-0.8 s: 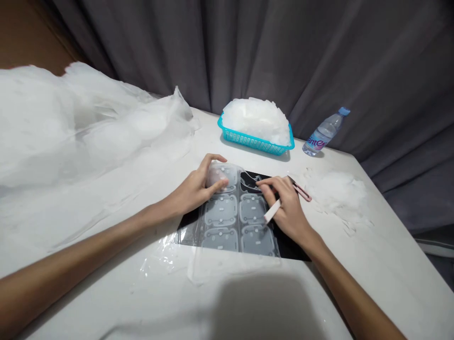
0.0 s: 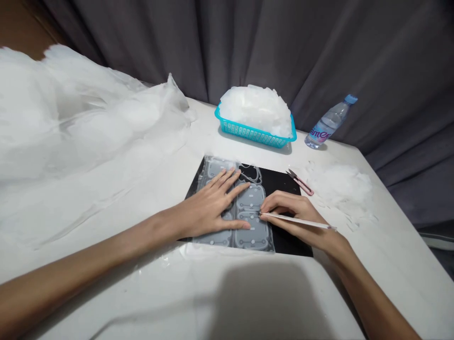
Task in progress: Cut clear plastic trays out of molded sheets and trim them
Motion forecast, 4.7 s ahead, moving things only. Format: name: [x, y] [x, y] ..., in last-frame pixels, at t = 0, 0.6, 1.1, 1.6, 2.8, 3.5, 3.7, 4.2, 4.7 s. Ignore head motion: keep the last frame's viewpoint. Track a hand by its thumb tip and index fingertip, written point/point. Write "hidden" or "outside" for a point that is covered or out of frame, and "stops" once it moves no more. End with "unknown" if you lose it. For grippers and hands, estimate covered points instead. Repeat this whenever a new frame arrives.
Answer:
white-handled craft knife: [298, 221] [290, 221] [296, 222] [289, 235] [305, 216] [277, 211] [267, 214] [270, 215] [274, 205]
clear molded plastic sheet: [234, 206] [231, 190] [231, 190] [231, 190] [231, 190] [231, 190] [227, 216] [230, 217] [235, 209]
clear plastic tray: [251, 196] [251, 196] [251, 196] [251, 196] [235, 204] [237, 207] [238, 216] [238, 216] [240, 220]
left hand: [250, 232]/[251, 186] [255, 226]/[255, 205] [255, 227]/[256, 202] [257, 227]/[256, 201] [247, 187]/[246, 201] [248, 196]/[245, 204] [252, 204]/[248, 209] [249, 206]/[247, 211] [247, 213]/[245, 219]
right hand: [265, 217]/[264, 220] [258, 216]/[259, 220] [264, 216]/[262, 218] [260, 219]/[255, 221] [259, 210]/[241, 201] [254, 194]/[254, 198] [250, 200]/[252, 204] [247, 200]/[246, 205] [247, 203]/[250, 211]

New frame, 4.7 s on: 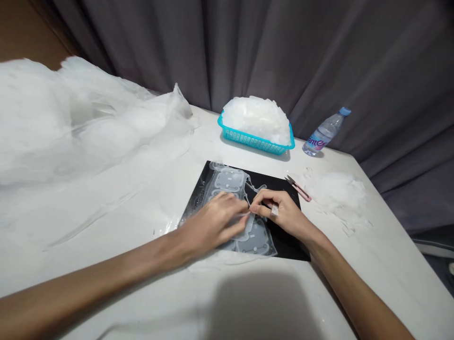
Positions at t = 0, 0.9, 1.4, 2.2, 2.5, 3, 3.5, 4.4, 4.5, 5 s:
white-handled craft knife: [275, 210] [288, 229] [292, 211] [279, 205] [269, 211] [267, 215] [275, 217] [269, 238] [271, 235] [279, 233]
clear molded plastic sheet: [238, 212] [233, 221] stops
clear plastic tray: [242, 223] [244, 212] [244, 207] [245, 205] [248, 204] [252, 203] [253, 201] [253, 198] [252, 198] [253, 203]
left hand: [249, 217]/[246, 223] [248, 209]/[253, 208] [249, 200]/[249, 202] [249, 199]/[246, 201] [248, 197]/[250, 193] [250, 199]/[249, 191] [249, 203]/[252, 189] [247, 192]/[246, 174] [247, 191]/[250, 181] [251, 201]/[249, 201]
right hand: [249, 207]/[252, 214] [257, 209]/[254, 207] [260, 198]/[261, 189] [256, 196]/[256, 197] [257, 197]/[253, 196] [257, 200]/[251, 200] [263, 192]/[251, 184] [251, 214]/[248, 197] [260, 205]/[250, 198] [257, 206]/[253, 200]

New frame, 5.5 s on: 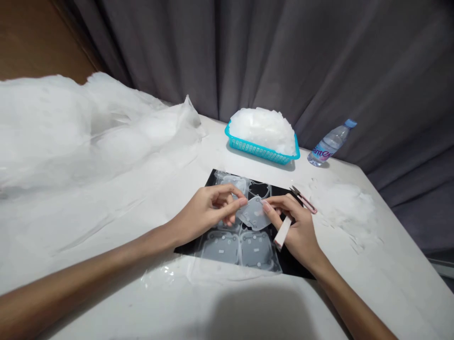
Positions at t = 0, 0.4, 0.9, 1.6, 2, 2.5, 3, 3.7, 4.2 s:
white-handled craft knife: [282, 232] [310, 125] [297, 161] [267, 238] [264, 239] [259, 239] [269, 239] [256, 250] [291, 175]
clear plastic tray: [254, 213] [304, 115] hidden hidden hidden hidden hidden hidden hidden
clear plastic tray: [228, 221] [228, 221] [228, 221] [228, 221] [228, 221] [228, 221] [228, 221] [228, 221] [252, 174]
left hand: [250, 202]/[246, 205] [235, 232]/[243, 205] [232, 226]/[240, 197] [224, 242]/[235, 215] [226, 244]/[232, 218] [226, 247]/[236, 213] [224, 246]/[237, 214] [219, 249]/[224, 238] [218, 256]/[228, 243]
right hand: [264, 208]/[261, 206] [314, 114]/[312, 118] [306, 115]/[292, 124] [235, 229]/[234, 229] [232, 232]/[232, 235] [231, 231]/[230, 234] [237, 231]/[235, 233] [229, 231]/[223, 221] [271, 164]/[268, 169]

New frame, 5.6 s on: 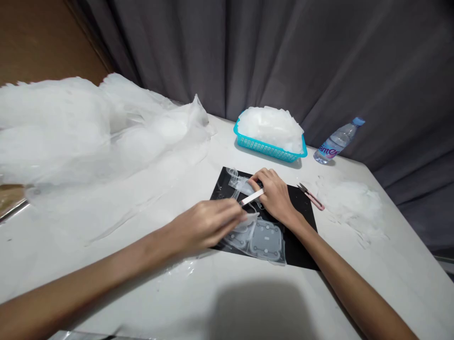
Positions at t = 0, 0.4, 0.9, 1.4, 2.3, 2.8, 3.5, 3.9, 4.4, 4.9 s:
white-handled craft knife: [252, 197] [284, 214] [288, 220] [281, 212] [280, 213] [288, 213] [279, 217] [273, 222] [278, 212] [302, 97]
clear plastic tray: [245, 186] [239, 207] [243, 206] [246, 205] [244, 207] [246, 203] [243, 205] [240, 204] [249, 200] [288, 107]
left hand: [241, 219]/[244, 224] [244, 196]/[239, 200] [244, 197]/[241, 197] [243, 210]/[240, 212] [240, 210]/[239, 212] [238, 205]/[237, 203] [242, 210]/[237, 207] [243, 209]/[243, 204] [242, 215]/[243, 206] [243, 236]/[247, 192]
right hand: [249, 179]/[250, 185] [250, 206]/[251, 205] [255, 210]/[259, 209] [252, 199]/[250, 201] [255, 202]/[252, 191] [258, 201]/[258, 196] [252, 204]/[254, 203] [250, 205]/[257, 203] [258, 195]/[266, 194] [295, 101]/[298, 107]

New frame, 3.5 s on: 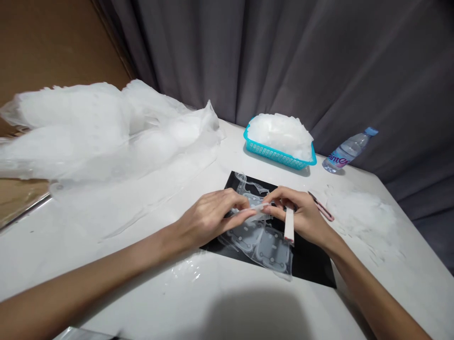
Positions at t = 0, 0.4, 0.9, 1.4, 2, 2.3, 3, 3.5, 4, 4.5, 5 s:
white-handled craft knife: [289, 225] [284, 229] [289, 219] [314, 104] [330, 162] [345, 214] [324, 236] [315, 239] [320, 244] [310, 253] [311, 225]
clear molded plastic sheet: [258, 232] [258, 232] [258, 232] [261, 223] [263, 215] [262, 199] stops
clear plastic tray: [257, 210] [254, 209] [259, 206] [298, 115] hidden hidden hidden hidden hidden hidden hidden
clear plastic tray: [274, 251] [274, 251] [274, 251] [274, 251] [281, 243] [280, 216] [278, 210] [278, 210] [278, 210] [278, 210] [280, 199]
left hand: [253, 215]/[248, 212] [254, 214]/[253, 209] [252, 220]/[252, 210] [250, 241]/[256, 196] [269, 265]/[289, 242] [269, 235]/[283, 212] [269, 256]/[282, 227] [270, 263]/[281, 228] stops
right hand: [262, 209]/[264, 208] [260, 211]/[267, 208] [269, 200]/[277, 200] [307, 108]/[309, 114] [342, 125]/[316, 138] [339, 193]/[299, 192] [292, 227]/[290, 229] [284, 229]/[283, 232] [292, 232]/[287, 232] [284, 231]/[274, 221] [296, 197]/[286, 195]

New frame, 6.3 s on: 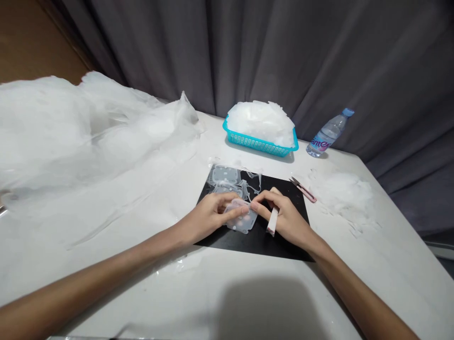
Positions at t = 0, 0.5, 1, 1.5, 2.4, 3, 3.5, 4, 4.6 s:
white-handled craft knife: [272, 221] [274, 201] [286, 222] [293, 227] [281, 238] [288, 235] [277, 225] [268, 226] [262, 246]
left hand: [251, 206]/[246, 215] [248, 205]/[244, 212] [247, 198]/[255, 207] [248, 198]/[253, 208] [245, 207]/[258, 207] [252, 202]/[250, 217] [247, 201]/[255, 209] [237, 181]/[257, 205] [229, 175]/[254, 205]
right hand: [251, 204]/[251, 210] [274, 185]/[269, 184] [260, 204]/[257, 206] [261, 207]/[259, 207] [268, 205]/[263, 205] [256, 214]/[253, 209] [262, 203]/[259, 202] [256, 209]/[254, 191] [253, 223]/[241, 206]

